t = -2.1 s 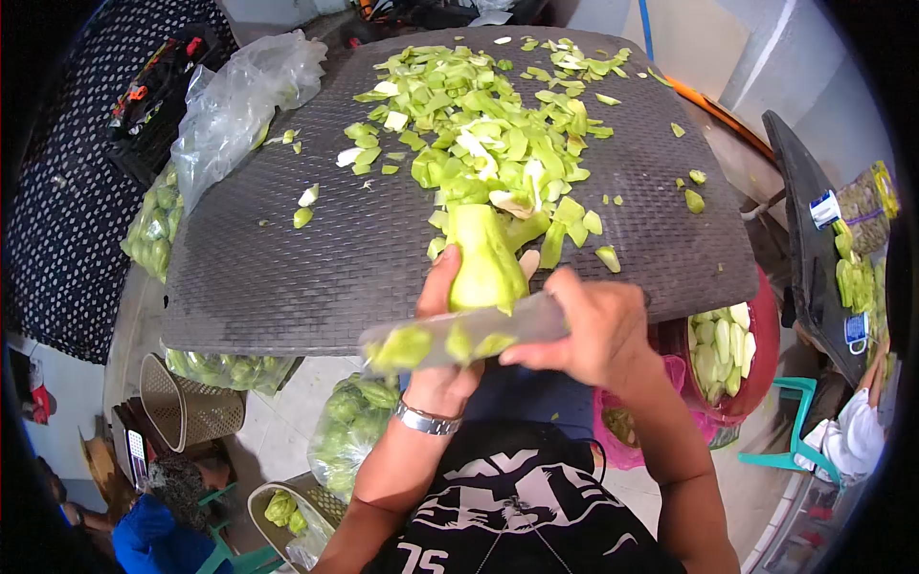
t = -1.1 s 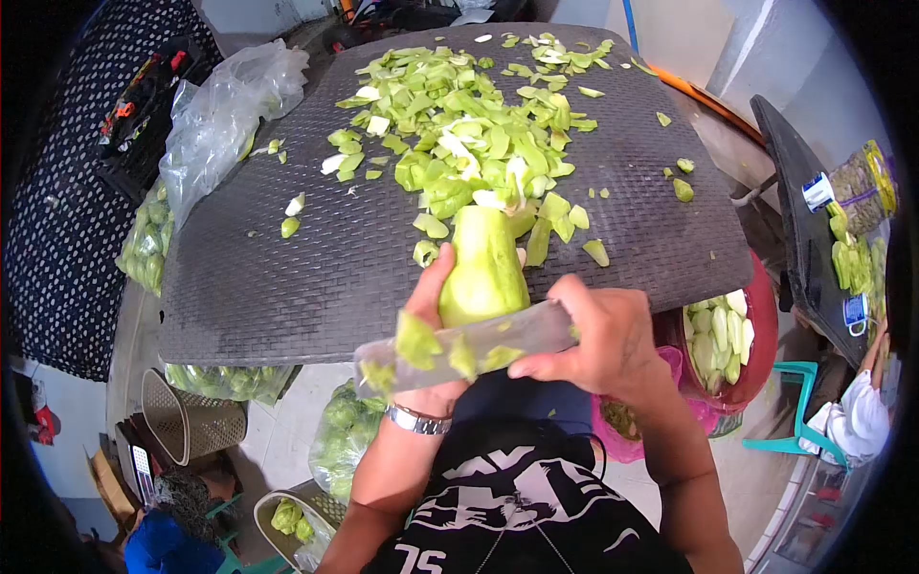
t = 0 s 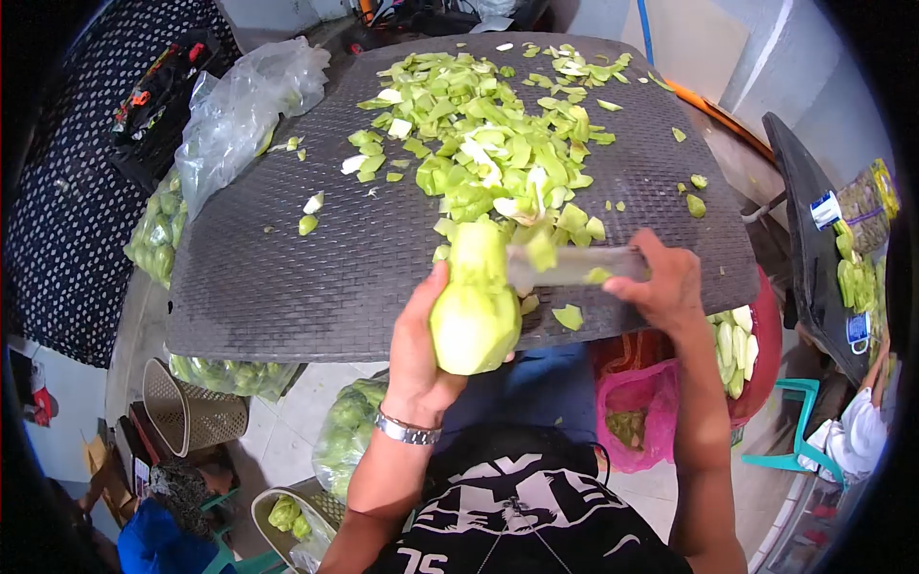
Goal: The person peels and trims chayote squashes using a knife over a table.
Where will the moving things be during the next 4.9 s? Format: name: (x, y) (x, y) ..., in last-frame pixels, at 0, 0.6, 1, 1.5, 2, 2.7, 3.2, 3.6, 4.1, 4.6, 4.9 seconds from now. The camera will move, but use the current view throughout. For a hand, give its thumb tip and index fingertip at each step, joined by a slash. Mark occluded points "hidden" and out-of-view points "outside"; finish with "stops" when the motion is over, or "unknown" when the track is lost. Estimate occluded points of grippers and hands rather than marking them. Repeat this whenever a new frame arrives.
large steel knife with black handle: (574, 265) (496, 315) (528, 268) (599, 202) (536, 231) (552, 215) (515, 275) (483, 363) (496, 315) (503, 327) (498, 355)
peeled pale green chayote: (475, 303) (504, 287) (511, 308) (480, 300) (480, 289) (484, 293) (492, 310) (496, 288) (499, 280) (500, 286) (509, 284)
left hand: (428, 264)/(482, 259) (457, 268)/(497, 257) (477, 279)/(520, 281) (448, 268)/(505, 263) (449, 260)/(503, 256) (446, 258)/(498, 253) (451, 266)/(494, 250) (452, 259)/(507, 252) (456, 270)/(503, 248) (486, 327)/(488, 256) (467, 276)/(509, 256)
right hand: (599, 284)/(637, 254) (523, 342)/(572, 291) (550, 293)/(594, 262) (626, 228)/(657, 252) (574, 264)/(604, 270) (584, 268)/(613, 261) (547, 315)/(578, 294) (511, 385)/(558, 312) (530, 346)/(570, 287) (536, 342)/(570, 275) (530, 375)/(560, 289)

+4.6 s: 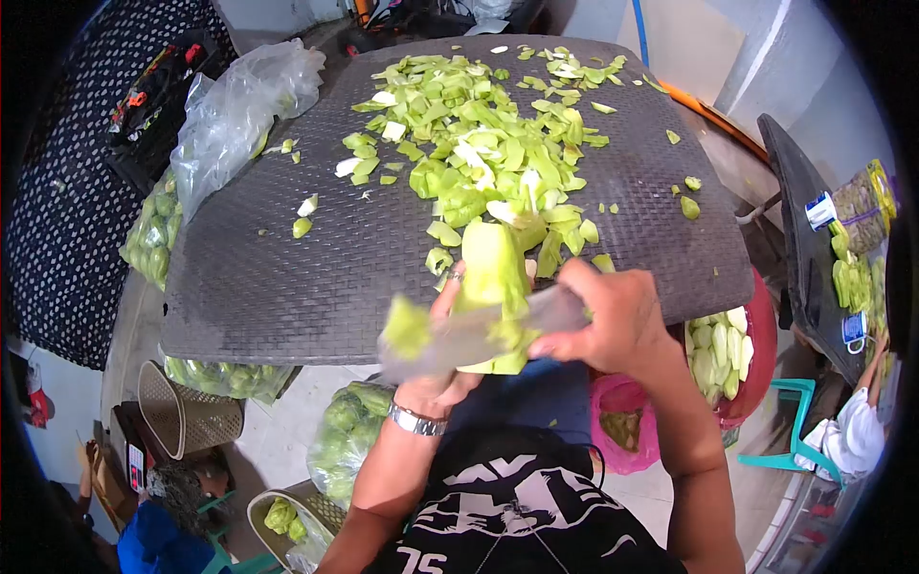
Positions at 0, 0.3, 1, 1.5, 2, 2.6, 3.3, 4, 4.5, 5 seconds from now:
large steel knife with black handle: (495, 330) (490, 358) (562, 229) (517, 264) (461, 359) (488, 338) (522, 273) (505, 303) (551, 181) (477, 295)
peeled pale green chayote: (492, 288) (501, 286) (495, 307) (469, 291) (480, 281) (480, 281) (493, 317) (498, 309) (474, 293) (484, 309)
left hand: (478, 329)/(480, 259) (459, 279)/(502, 258) (480, 350)/(514, 275) (425, 259)/(473, 251) (448, 255)/(495, 251) (450, 260)/(495, 249) (441, 278)/(500, 266) (439, 291)/(500, 275) (416, 265)/(490, 248) (429, 272)/(483, 262)
right hand: (528, 345)/(563, 277) (523, 378)/(552, 292) (586, 255)/(623, 244) (546, 307)/(576, 283) (484, 392)/(540, 326) (510, 371)/(561, 310) (542, 309)/(584, 279) (533, 329)/(571, 286) (599, 214)/(637, 251) (511, 323)/(554, 292)

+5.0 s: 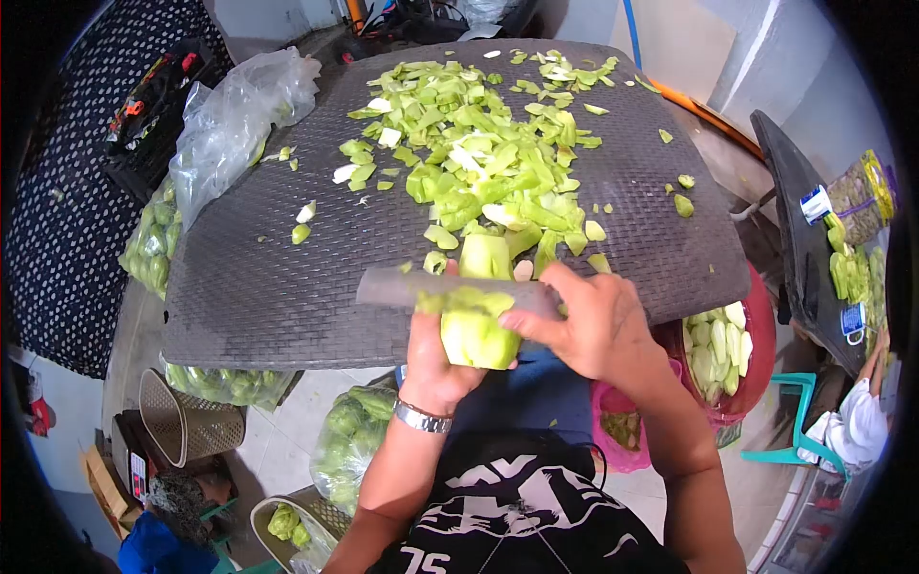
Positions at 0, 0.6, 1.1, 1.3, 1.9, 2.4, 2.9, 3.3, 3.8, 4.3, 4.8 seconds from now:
large steel knife with black handle: (474, 296) (480, 339) (553, 264) (554, 213) (550, 189) (456, 365) (494, 311) (564, 216) (468, 343) (496, 309) (551, 201)
peeled pale green chayote: (481, 310) (490, 301) (479, 323) (489, 315) (459, 296) (469, 295) (452, 289) (446, 295) (481, 271) (489, 284) (471, 298)
left hand: (426, 274)/(479, 264) (439, 273)/(508, 265) (439, 277)/(509, 275) (445, 278)/(513, 273) (422, 264)/(463, 255) (433, 265)/(476, 257) (399, 265)/(452, 249) (399, 261)/(452, 251) (432, 255)/(490, 239) (433, 264)/(493, 249) (420, 263)/(492, 252)
right hand: (507, 322)/(550, 291) (515, 358)/(539, 299) (577, 288)/(606, 266) (594, 242)/(613, 276) (585, 224)/(548, 304) (477, 392)/(532, 334) (521, 338)/(567, 300) (600, 254)/(630, 269) (498, 369)/(538, 301) (527, 332)/(567, 288) (595, 233)/(619, 258)

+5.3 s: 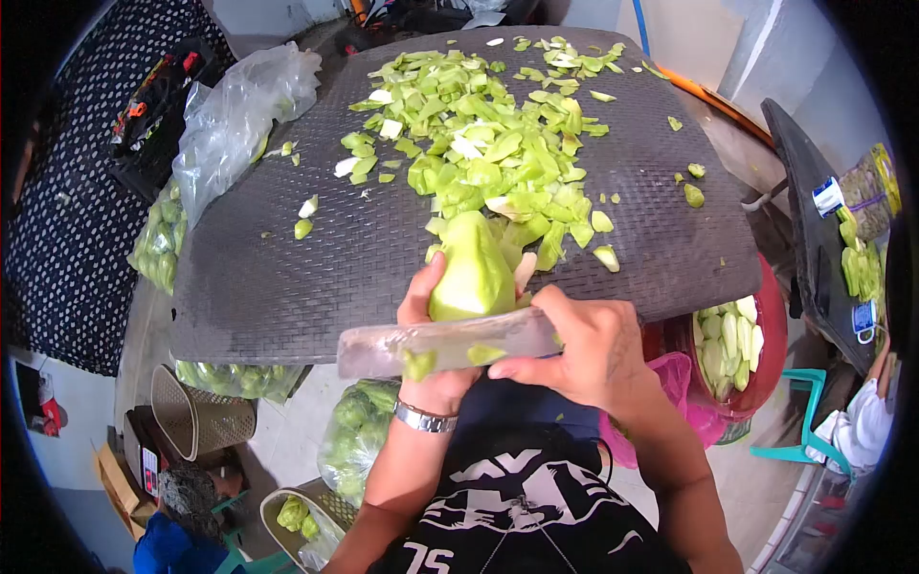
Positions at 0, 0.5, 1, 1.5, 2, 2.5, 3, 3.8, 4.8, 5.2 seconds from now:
large steel knife with black handle: (462, 343) (486, 311) (502, 264) (509, 239) (491, 319) (471, 333) (612, 198) (537, 160) (465, 290) (481, 277)
peeled pale green chayote: (472, 274) (474, 282) (487, 304) (471, 292) (484, 291) (494, 290) (472, 310) (456, 193) (466, 280) (468, 279)
left hand: (430, 261)/(479, 242) (432, 272)/(478, 246) (439, 279)/(501, 264) (416, 262)/(479, 249) (427, 288)/(490, 260) (449, 271)/(508, 253) (425, 278)/(485, 268) (409, 162)/(458, 157) (404, 239)/(463, 229) (406, 240)/(459, 223)
right hand: (491, 370)/(540, 312) (512, 341)/(556, 293) (540, 289)/(579, 274) (559, 281)/(593, 271) (527, 343)/(566, 288) (502, 361)/(552, 305) (643, 235)/(667, 255) (571, 218)/(525, 253) (494, 359)/(522, 287) (509, 357)/(521, 294)

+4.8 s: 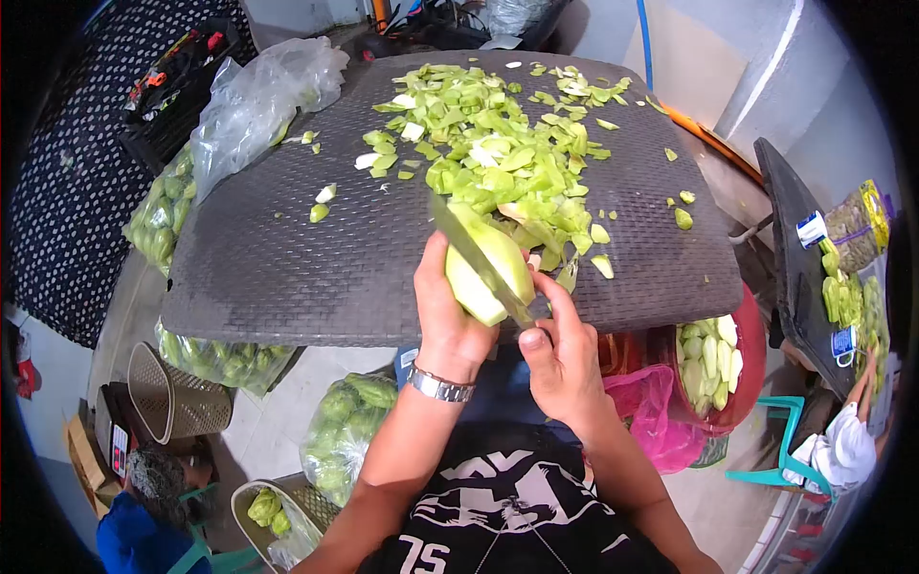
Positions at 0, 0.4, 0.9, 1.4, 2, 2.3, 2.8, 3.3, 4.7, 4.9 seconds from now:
large steel knife with black handle: (488, 270) (501, 262) (488, 285) (479, 303) (485, 288) (480, 280) (486, 258) hidden hidden hidden
peeled pale green chayote: (485, 265) (488, 264) (489, 270) (496, 285) (499, 270) (493, 262) (496, 258) (514, 286) (517, 256) (518, 253)
left hand: (434, 222)/(486, 220) (436, 222)/(484, 214) (434, 227)/(482, 221) (452, 209)/(481, 216) (386, 223)/(481, 199) (441, 283)/(461, 193) (538, 258)/(482, 214) (547, 242)/(526, 210) (530, 235)/(507, 220) (527, 235)/(513, 206)
right hand: (514, 328)/(534, 276) (525, 330)/(531, 284) (525, 336)/(529, 277) (530, 346)/(529, 291) (530, 331)/(536, 279) (521, 323)/(525, 280) (535, 311)/(530, 286) (532, 272)/(551, 277) (530, 261)/(545, 228) (533, 252)/(547, 230)

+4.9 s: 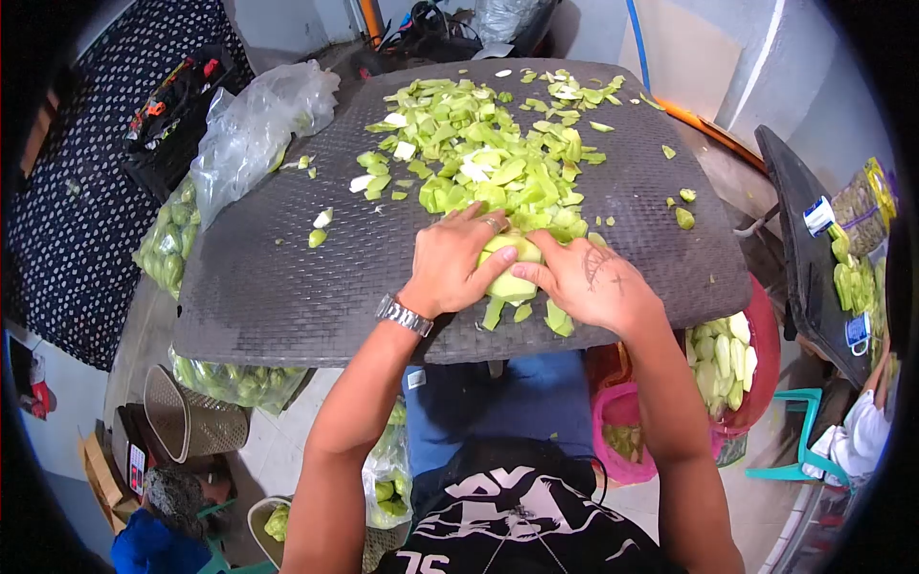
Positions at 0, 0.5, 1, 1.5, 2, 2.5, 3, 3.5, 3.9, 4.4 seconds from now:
large steel knife with black handle: hidden (543, 274) (540, 266) (456, 226) (510, 214) (567, 192) (557, 213) (497, 256) (500, 260) (498, 251)
peeled pale green chayote: (508, 270) (527, 276) (522, 261) (463, 240) (440, 245) (426, 253) (433, 254) (449, 258) (448, 260) (471, 271)
pale green chayote half: hidden hidden hidden (483, 208) (493, 226) stops
left hand: (516, 250)/(502, 222) (535, 270)/(511, 240) (520, 252)/(501, 218) (473, 219)/(456, 210) (435, 247)/(449, 219) (387, 228)/(434, 214) (390, 228)/(439, 217) (405, 229)/(442, 213) (401, 233)/(444, 215) (424, 239)/(486, 232)
right hand: (522, 268)/(538, 243) (520, 321)/(564, 256) (520, 314)/(569, 252) (490, 261)/(516, 213) (542, 223)/(527, 249) (571, 254)/(572, 256) (564, 276)/(564, 290) (512, 319)/(516, 330) (511, 324)/(515, 328) (511, 320)/(514, 319)

